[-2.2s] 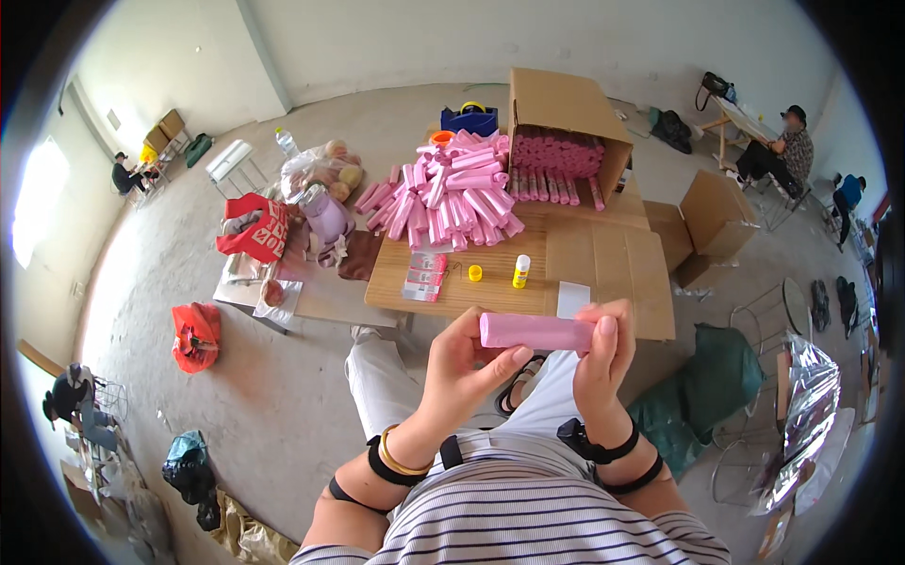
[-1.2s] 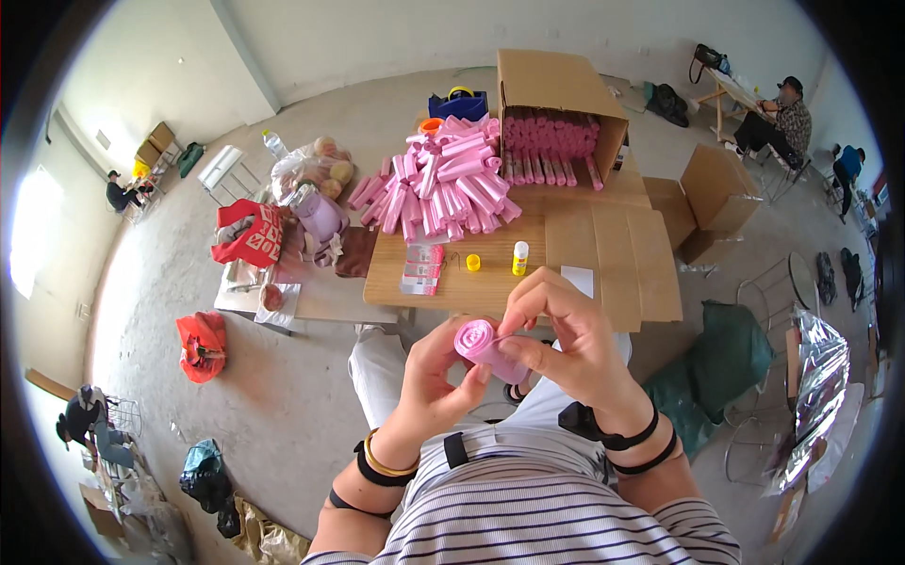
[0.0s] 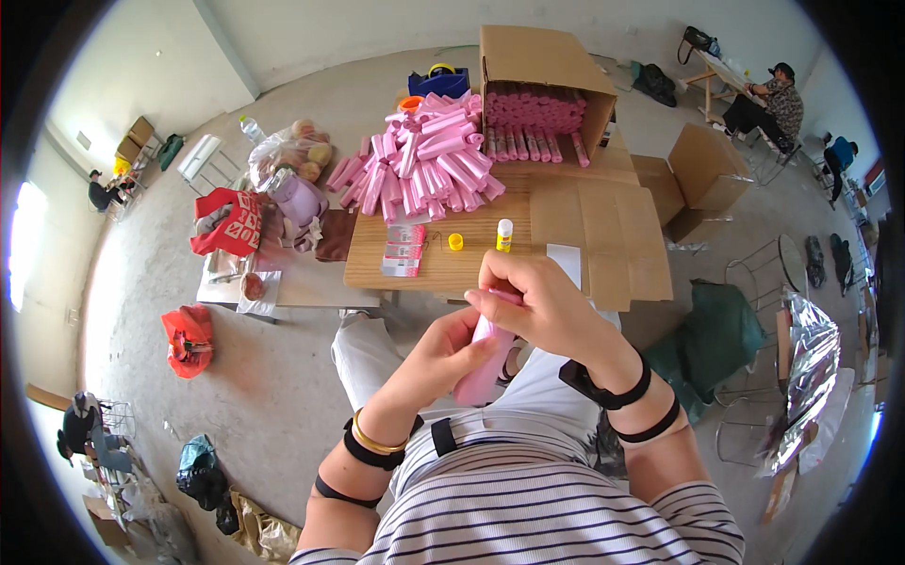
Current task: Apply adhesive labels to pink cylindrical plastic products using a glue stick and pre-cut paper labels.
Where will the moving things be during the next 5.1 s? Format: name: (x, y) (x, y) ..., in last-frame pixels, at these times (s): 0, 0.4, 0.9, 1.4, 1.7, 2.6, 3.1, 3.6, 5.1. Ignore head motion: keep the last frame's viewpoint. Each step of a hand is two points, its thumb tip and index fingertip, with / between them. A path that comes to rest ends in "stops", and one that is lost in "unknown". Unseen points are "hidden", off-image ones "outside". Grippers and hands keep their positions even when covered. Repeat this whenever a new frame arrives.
pink plastic roll: (488, 347) (507, 328) (530, 356) (553, 342) (597, 270) (593, 252) (575, 265) (545, 286) (523, 327)
paper label with white back: (564, 264) (564, 264) (564, 264) (564, 264) (562, 268) (565, 262) (571, 246) (545, 264) (522, 336)
left hand: (498, 337)/(505, 326) (519, 352)/(517, 339) (527, 372)/(524, 360) (538, 341)/(541, 342) (533, 293)/(533, 286) (548, 271)/(551, 267) (556, 273)/(554, 255) (530, 313)/(533, 284) (508, 335)/(499, 316)
right hand: (473, 299)/(498, 293) (520, 288)/(526, 296) (551, 333)/(552, 339) (575, 347)/(576, 332) (613, 281)/(603, 282) (608, 262)/(600, 263) (602, 270)/(594, 268) (584, 293)/(581, 273) (549, 330)/(543, 310)

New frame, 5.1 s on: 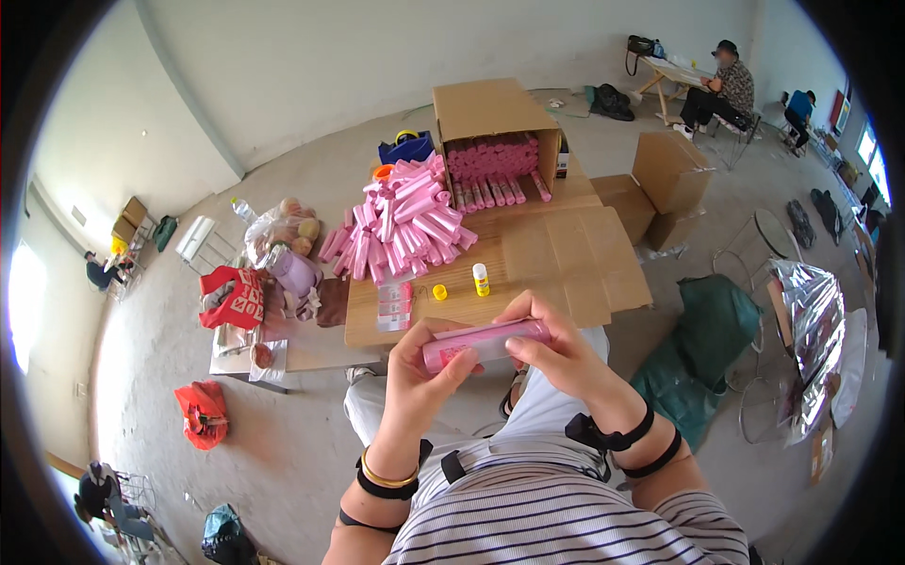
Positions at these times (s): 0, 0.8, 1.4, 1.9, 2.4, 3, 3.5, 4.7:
pink plastic roll: (486, 343) (488, 356) (486, 366) (490, 375) (483, 367) (469, 355) (462, 345) (416, 323)
paper label with white back: (484, 349) (489, 357) (491, 366) (491, 376) (478, 368) (462, 356) (451, 342) (408, 312)
left hand: (473, 351)/(466, 338) (468, 357)/(469, 350) (461, 371)/(460, 362) (478, 385)/(471, 371) (477, 374)/(463, 365) (450, 355)/(440, 349) (438, 353)/(421, 336) (397, 303)/(427, 305)
right hand: (509, 342)/(502, 327) (511, 347)/(505, 344) (508, 376)/(494, 358) (517, 378)/(506, 366) (516, 368)/(506, 362) (494, 364)/(485, 346) (488, 351)/(483, 335) (493, 300)/(503, 291)

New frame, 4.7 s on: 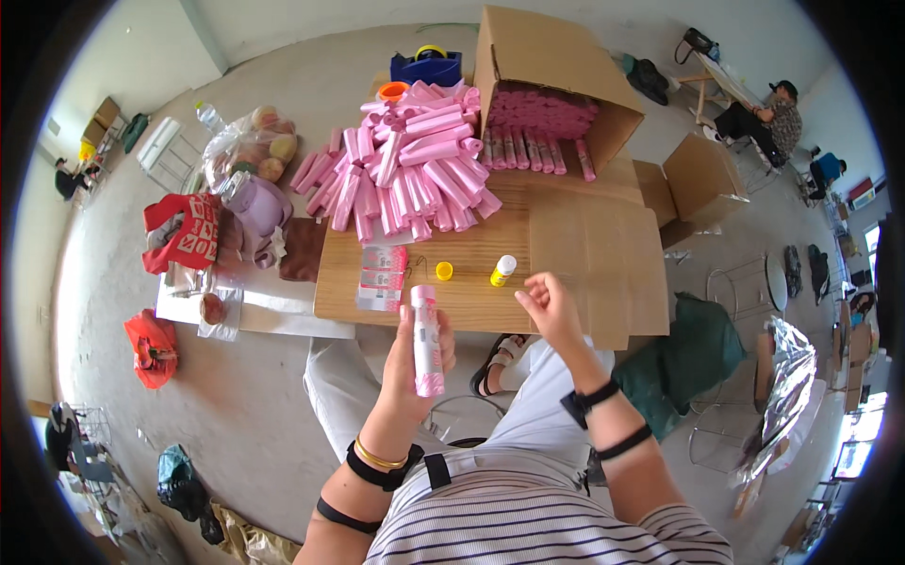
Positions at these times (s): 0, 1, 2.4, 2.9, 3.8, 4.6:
pink plastic roll: (426, 340) (466, 434) (429, 370) (418, 356) (441, 500) (509, 499)
paper label with white back: (426, 343) (465, 438) (429, 373) (418, 356) (441, 500) (509, 499)
yellow and white glue stick: (502, 271) (546, 422) (517, 271) (510, 267) stops
left hand: (402, 307)/(444, 317) (436, 383)/(485, 393) (386, 326)/(445, 325) (374, 324)/(406, 318) (412, 499)/(401, 449) (487, 513)/(466, 473)
right hand: (514, 301)/(526, 290) (499, 439)/(511, 405) (505, 284)/(516, 274) (524, 302)/(532, 291) (507, 486)/(521, 498) (575, 421)/(563, 439)

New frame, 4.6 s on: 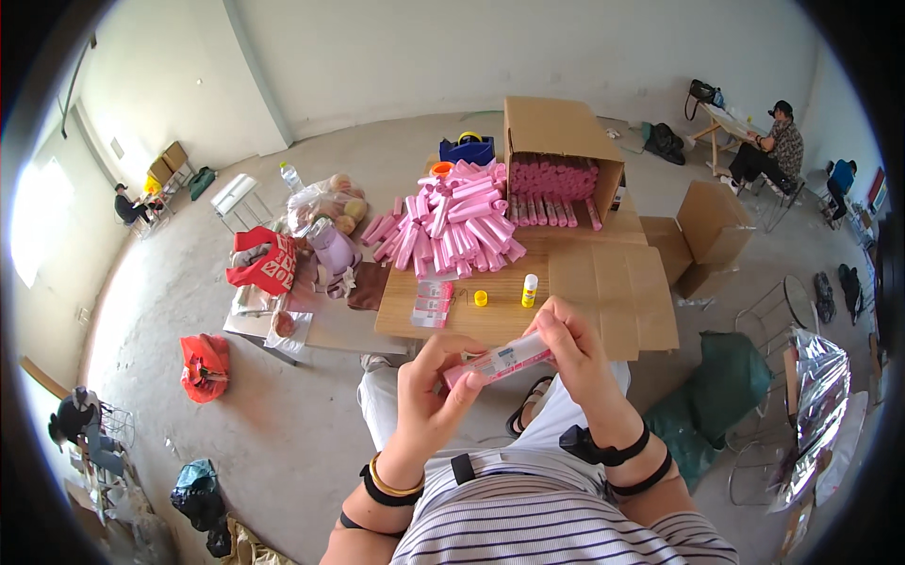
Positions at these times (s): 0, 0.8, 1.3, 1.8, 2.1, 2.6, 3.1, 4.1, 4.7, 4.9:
pink plastic roll: (499, 362) (501, 341) (733, 255) (665, 261) (597, 262) (584, 213) stops
paper label with white back: (499, 362) (501, 340) (733, 255) (665, 261) (597, 262) (584, 213) stops
left hand: (484, 373)/(472, 351) (457, 346)/(461, 322) (477, 345)/(469, 307) (495, 362)/(499, 349) (476, 351)/(474, 349) (430, 310)/(433, 320) (422, 299)/(417, 291) (445, 325)/(437, 307) (431, 314)/(432, 309) (414, 302)/(410, 291)
right hand: (542, 313)/(542, 339) (546, 351)/(543, 316) (714, 256)/(696, 239) (635, 275)/(639, 273) (590, 253)/(598, 260) (578, 203)/(585, 203) (602, 271)/(600, 272) (579, 344)/(577, 345) (580, 348)/(578, 350) (573, 343)/(572, 343)

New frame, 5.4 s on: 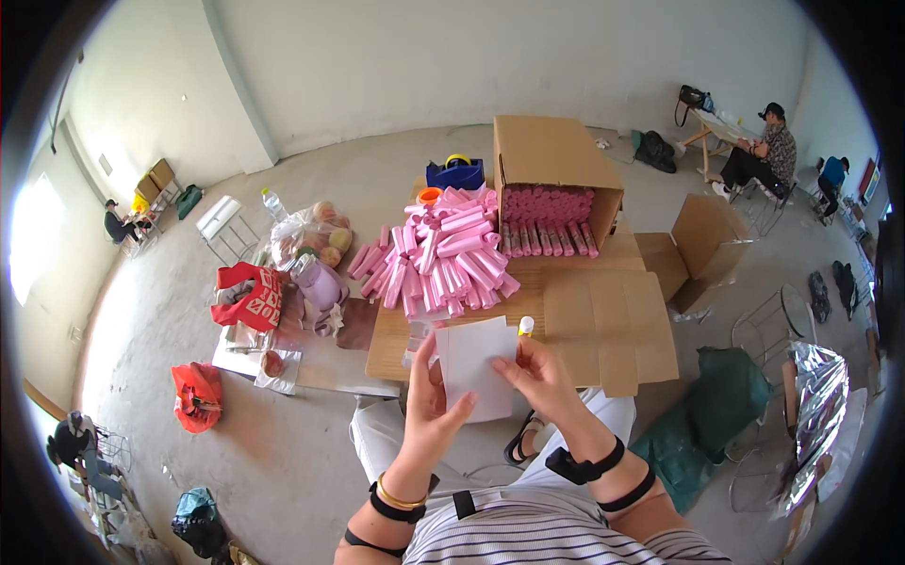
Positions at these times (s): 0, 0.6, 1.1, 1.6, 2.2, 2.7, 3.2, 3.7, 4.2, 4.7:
paper label with white back: (475, 370) (501, 409) (520, 406) (516, 397) (517, 399) (514, 396) (509, 401) (575, 374) (575, 373) (578, 366)
left hand: (473, 386)/(439, 332) (492, 400)/(490, 384) (507, 400)/(504, 373) (511, 401)/(503, 366) (513, 404)/(501, 366) (514, 401)/(501, 361) (504, 402)/(497, 378) (552, 411)/(547, 380) (560, 422)/(569, 381) (559, 416)/(567, 391)
right hand: (495, 364)/(498, 364) (537, 393)/(546, 391) (554, 382)/(560, 377) (551, 380)/(556, 376) (545, 382)/(557, 376) (545, 380)/(553, 373) (524, 404)/(527, 398) (585, 373)/(589, 376) (586, 373)/(591, 376) (525, 347)/(528, 328)

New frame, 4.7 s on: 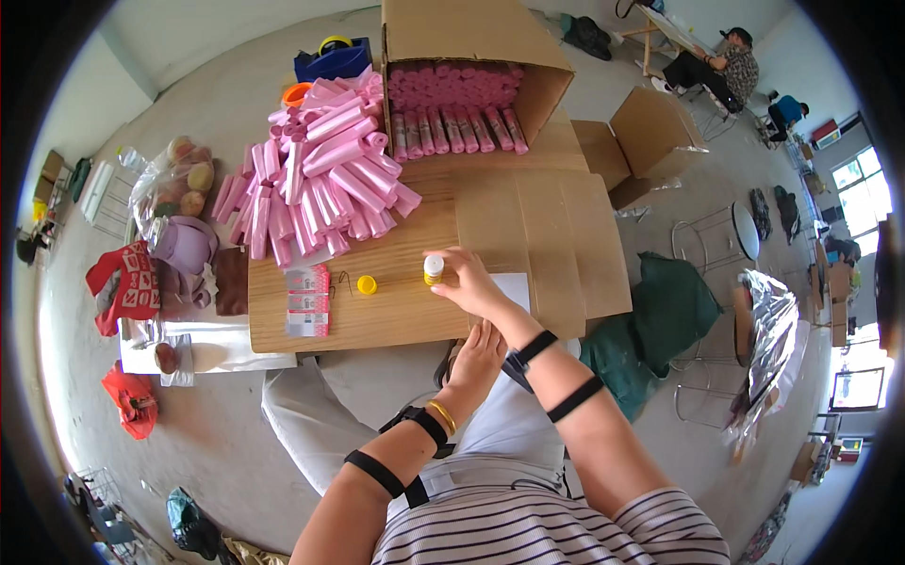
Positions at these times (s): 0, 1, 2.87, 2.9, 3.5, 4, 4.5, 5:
yellow and white glue stick: (433, 270) (495, 282) (546, 277) (546, 276) (490, 294) (522, 295) (530, 269) (533, 277)
left hand: (490, 360)/(496, 329) (502, 354)/(514, 325) stops
right hand: (435, 285)/(437, 259) (496, 287)/(503, 273) (525, 280)/(537, 271) (527, 281)/(539, 272) (492, 299)/(502, 286) (521, 301)/(531, 290) (528, 272)/(539, 263) (527, 281)/(538, 272)

